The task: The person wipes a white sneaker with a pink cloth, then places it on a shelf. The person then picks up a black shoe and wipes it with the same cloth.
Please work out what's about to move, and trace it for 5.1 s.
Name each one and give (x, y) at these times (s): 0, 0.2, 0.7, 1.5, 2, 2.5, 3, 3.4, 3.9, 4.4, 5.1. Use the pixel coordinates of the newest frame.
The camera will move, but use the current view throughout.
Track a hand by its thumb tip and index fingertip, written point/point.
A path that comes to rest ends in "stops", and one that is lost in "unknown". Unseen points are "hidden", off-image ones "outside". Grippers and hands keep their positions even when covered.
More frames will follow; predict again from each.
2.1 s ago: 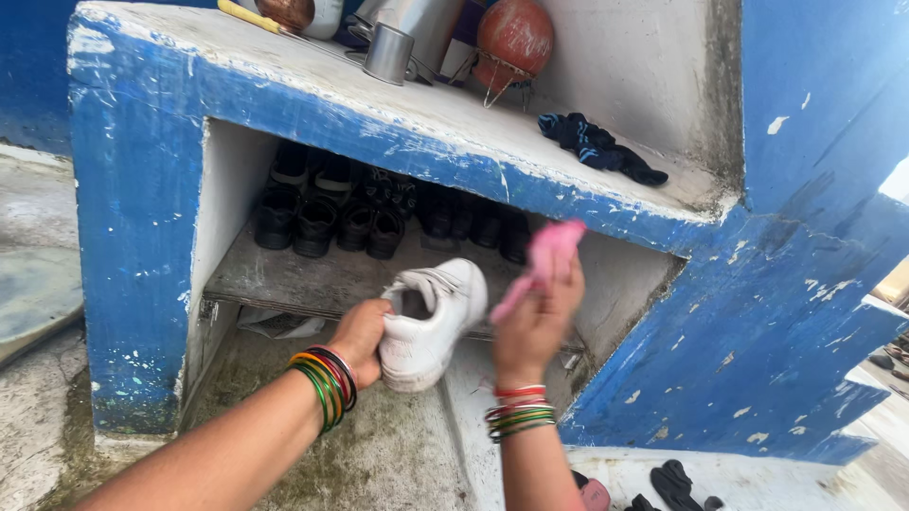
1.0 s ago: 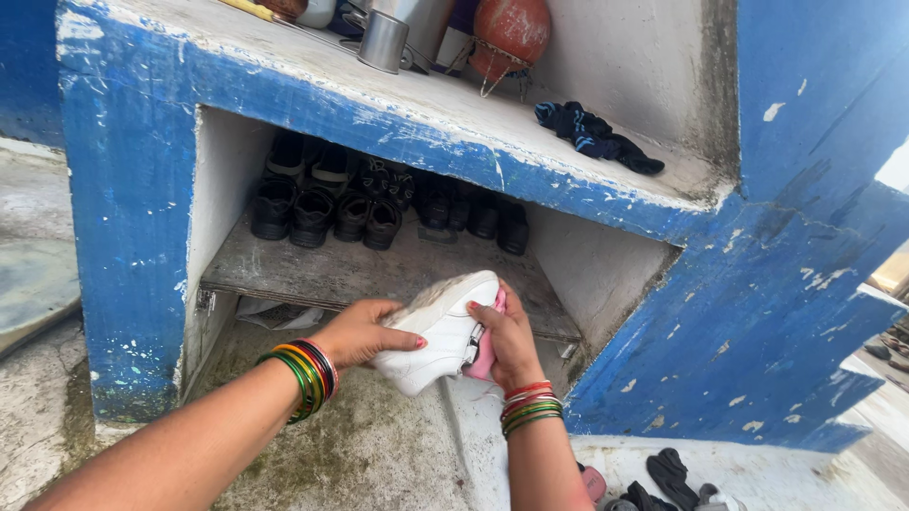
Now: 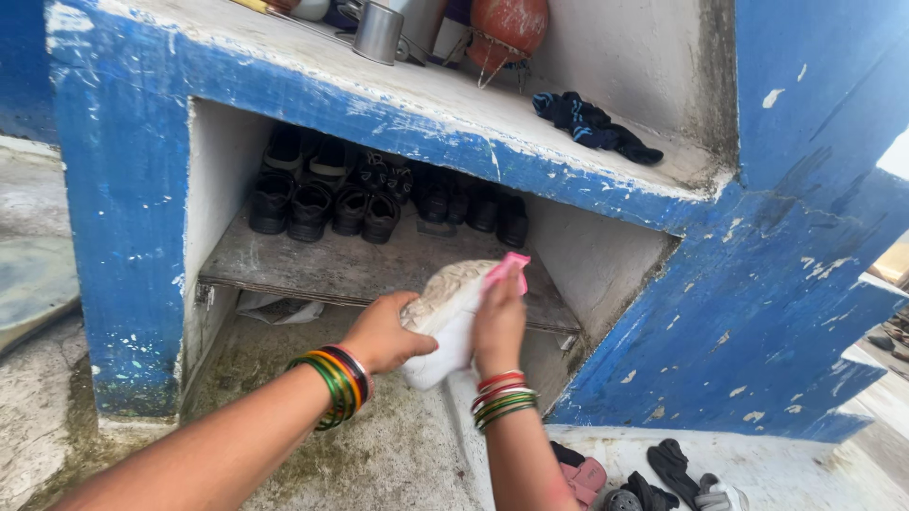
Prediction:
white sneaker: (446, 321) (413, 272) (460, 275) (453, 315) (441, 266) (436, 323) (409, 265) (437, 290) (426, 262) (400, 240) (451, 316)
pink cloth: (508, 270) (465, 282) (449, 283) (509, 271) (401, 270) (476, 259) (426, 298) (453, 278) (454, 289) (428, 277) (512, 261)
left hand: (434, 346)/(417, 296) (406, 319)/(379, 271) (404, 324)/(402, 283) (414, 360)/(427, 267) (392, 295)/(383, 220) (447, 313)/(403, 276) (402, 279)/(416, 292) (431, 298)/(421, 289) (395, 264)/(426, 269) (376, 248)/(416, 243) (431, 307)/(440, 310)
right hand: (500, 276)/(507, 262) (424, 317)/(424, 302) (438, 304)/(444, 286) (506, 282)/(510, 285) (400, 311)/(396, 278) (478, 271)/(485, 248) (430, 328)/(438, 294) (451, 301)/(463, 268) (444, 312)/(447, 273) (429, 287)/(424, 270) (521, 271)/(512, 256)

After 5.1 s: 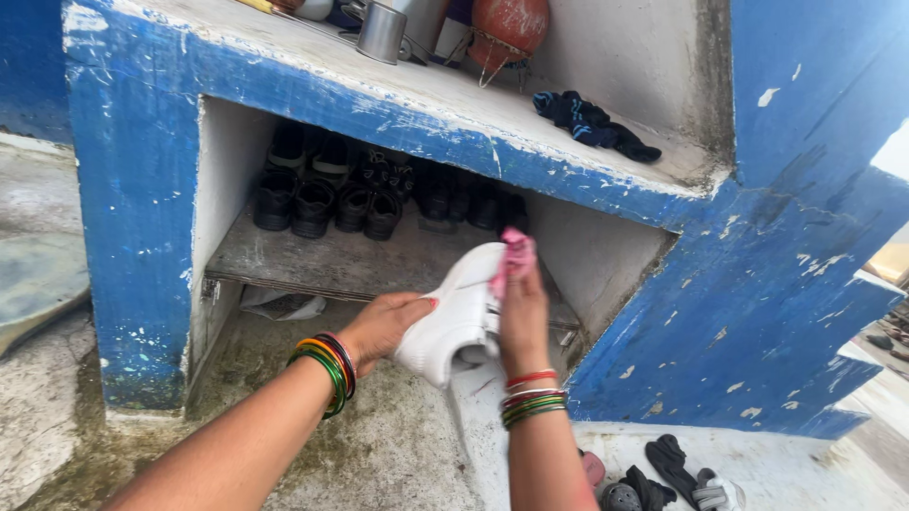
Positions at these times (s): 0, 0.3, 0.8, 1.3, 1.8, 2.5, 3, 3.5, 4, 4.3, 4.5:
white sneaker: (454, 312) (436, 323) (462, 343) (450, 312) (401, 279) (455, 297) (454, 319) (441, 309) (428, 291) (417, 280) (408, 278)
pink cloth: (514, 258) (480, 263) (523, 284) (585, 279) (592, 281) (511, 255) (453, 279) (472, 287) (470, 254) (505, 257) (437, 304)
left hand: (435, 302)/(444, 306) (440, 307)/(433, 312) (444, 333)/(446, 336) (410, 292)/(429, 308) (353, 272)/(390, 285) (430, 277)/(440, 282) (442, 294)/(430, 285) (436, 294)/(427, 287) (395, 272)/(416, 282) (380, 269)/(410, 284) (375, 265)/(407, 277)
right hand: (523, 268)/(514, 253) (466, 288)/(475, 262) (515, 298)/(503, 290) (601, 274)/(598, 258) (614, 280)/(582, 286) (505, 321)/(518, 274) (481, 333)/(475, 312) (477, 317)/(474, 290) (474, 298)/(487, 273) (531, 260)/(525, 271) (427, 314)/(442, 309)

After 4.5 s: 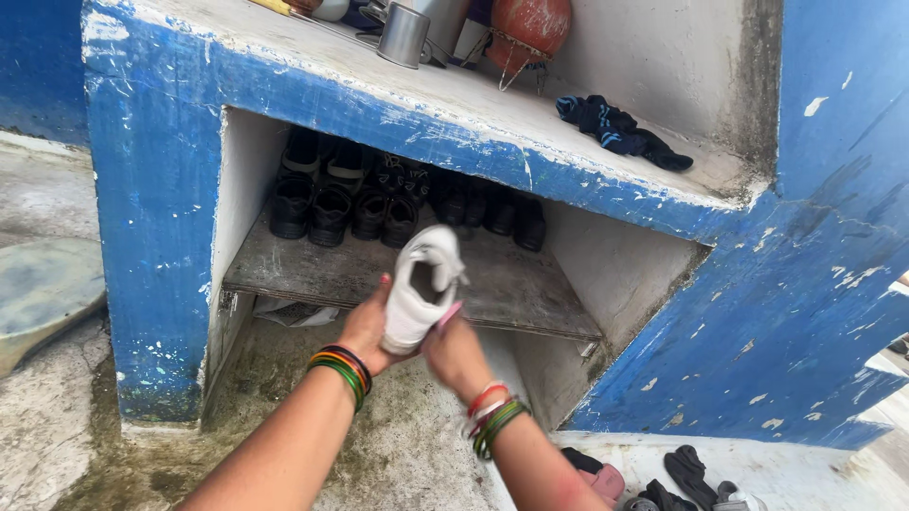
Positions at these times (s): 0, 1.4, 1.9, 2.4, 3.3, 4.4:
white sneaker: (422, 288) (421, 275) (424, 278) (405, 259) (402, 263) (401, 271)
pink cloth: (450, 314) hidden (430, 332) (504, 304) (438, 334) (425, 304)
left hand: (388, 275)/(421, 287) (399, 268)/(408, 272) (404, 273)/(407, 268) (404, 275)/(383, 243) (386, 270)/(388, 258) (381, 285)/(388, 283)
right hand: (441, 324)/(455, 319) (422, 339)/(420, 326) (405, 352)/(406, 336) (491, 282)/(514, 277) (425, 316)/(446, 281) (397, 314)/(418, 295)

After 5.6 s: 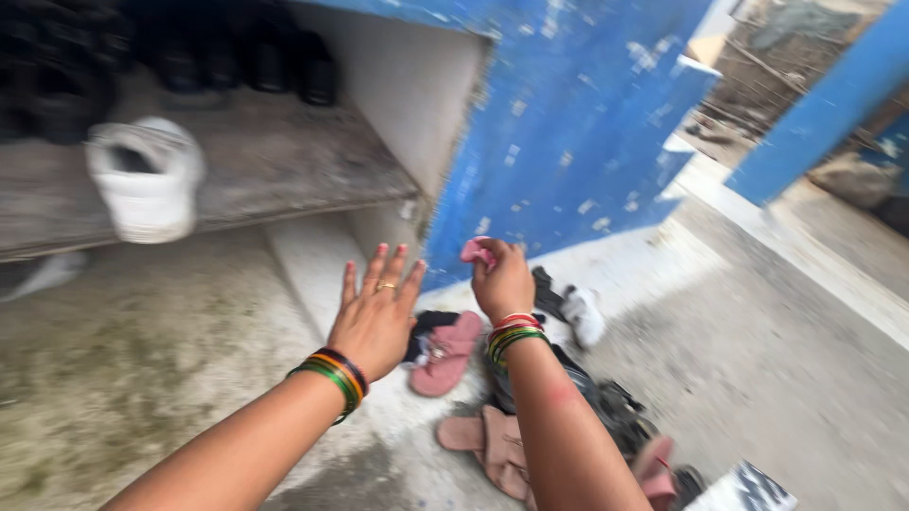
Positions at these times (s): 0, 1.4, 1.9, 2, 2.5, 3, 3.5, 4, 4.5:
white sneaker: (584, 315) (584, 315) (584, 315) (584, 315) (584, 315) (584, 315) (575, 319) (533, 327) (415, 298)
pink cloth: (477, 253) (621, 380) (579, 378) (564, 374) (564, 357) (589, 364) (562, 368) (571, 383) (537, 332)
white sock: hidden hidden hidden hidden hidden hidden hidden (496, 303) (361, 313)
left hand: (406, 315)/(416, 261) (548, 384)/(570, 355) (521, 380)/(536, 349) (519, 388)/(528, 348) (504, 395)/(509, 351) (500, 392)/(511, 352) (499, 393)/(509, 352) (485, 321)/(460, 273) (331, 243)/(337, 241)
right hand: (476, 260)/(476, 243) (624, 382)/(619, 374) (593, 374)/(597, 372) (584, 366)/(590, 358) (570, 341)/(574, 324) (602, 352)/(598, 354) (572, 340)/(579, 353) (555, 350)/(552, 348) (494, 314)/(473, 294)

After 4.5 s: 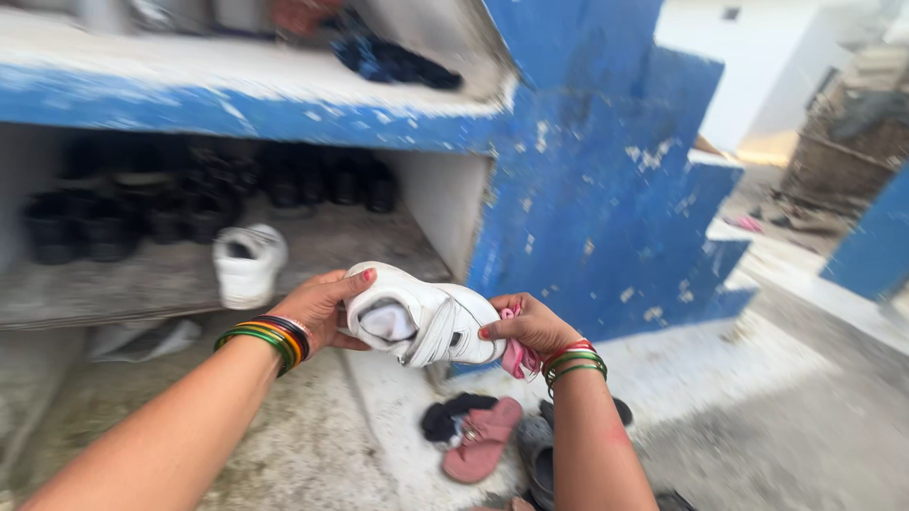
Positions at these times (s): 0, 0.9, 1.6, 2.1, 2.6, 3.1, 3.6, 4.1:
white sneaker: (422, 315) (246, 310) (357, 370) (330, 370) (313, 336) (287, 317) (277, 326) (292, 313)
pink cloth: (517, 352) (279, 329) (491, 322) (329, 307) (339, 275) (309, 322) (260, 318) (404, 248)
white sock: (386, 321) (224, 296) (460, 317) hidden hidden hidden (334, 366) (334, 366)
left hand: (369, 272)/(380, 280) (198, 301)/(235, 306) (331, 355)/(351, 370) (316, 351)/(330, 340) (294, 342)/(310, 316) (265, 318)/(274, 301) (259, 326)/(272, 317) (250, 317)/(273, 311)
right hand: (481, 334)/(471, 322) (263, 314)/(277, 292) (499, 293)/(497, 299) (336, 319)/(334, 306) (344, 286)/(343, 270) (324, 323)/(317, 331) (271, 342)/(270, 327) (422, 225)/(420, 216)

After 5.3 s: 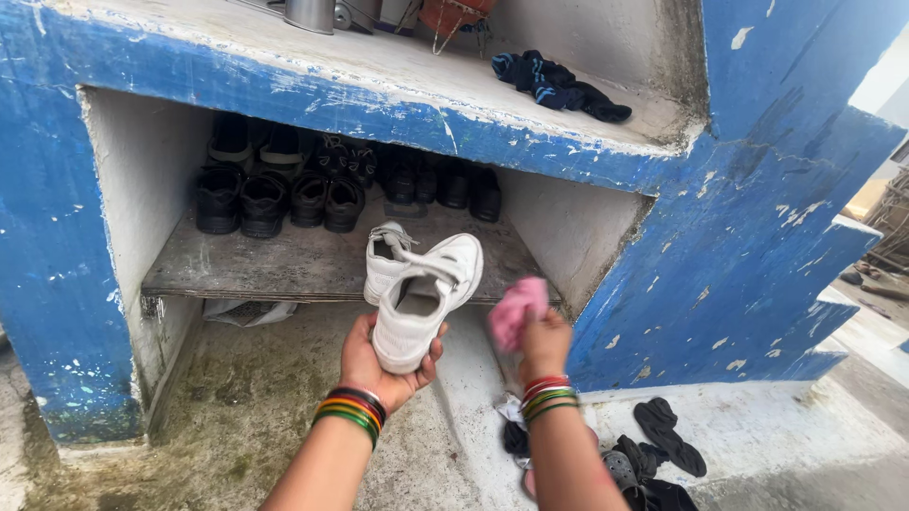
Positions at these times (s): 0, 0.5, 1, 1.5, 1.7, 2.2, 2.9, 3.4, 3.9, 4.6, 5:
white sneaker: (426, 301) (420, 324) (459, 338) (419, 298) (451, 313) (467, 310) (475, 309) (471, 313) (468, 337) (458, 347) (469, 338)
pink cloth: (517, 309) (469, 287) (510, 279) (473, 308) (502, 267) (565, 308) (516, 311) (506, 304) (565, 299) (502, 314) (538, 299)
left hand: (380, 315)/(431, 313) (392, 324)/(420, 318) (426, 328)/(467, 344) (393, 296)/(424, 298) (435, 302)/(455, 307) (429, 311)/(464, 320) (443, 301)/(483, 319) (449, 306)/(463, 317) (444, 321)/(443, 338) (446, 326)/(451, 343) (438, 319)/(446, 334)
right hand: (529, 302)/(527, 302) (455, 311)/(449, 303) (506, 300)/(497, 292) (487, 304)/(479, 300) (496, 304)/(494, 280) (556, 329)/(568, 304) (504, 335)/(502, 307) (481, 326)/(491, 303) (555, 301)/(557, 289) (491, 334)/(496, 327) (541, 320)/(545, 308)

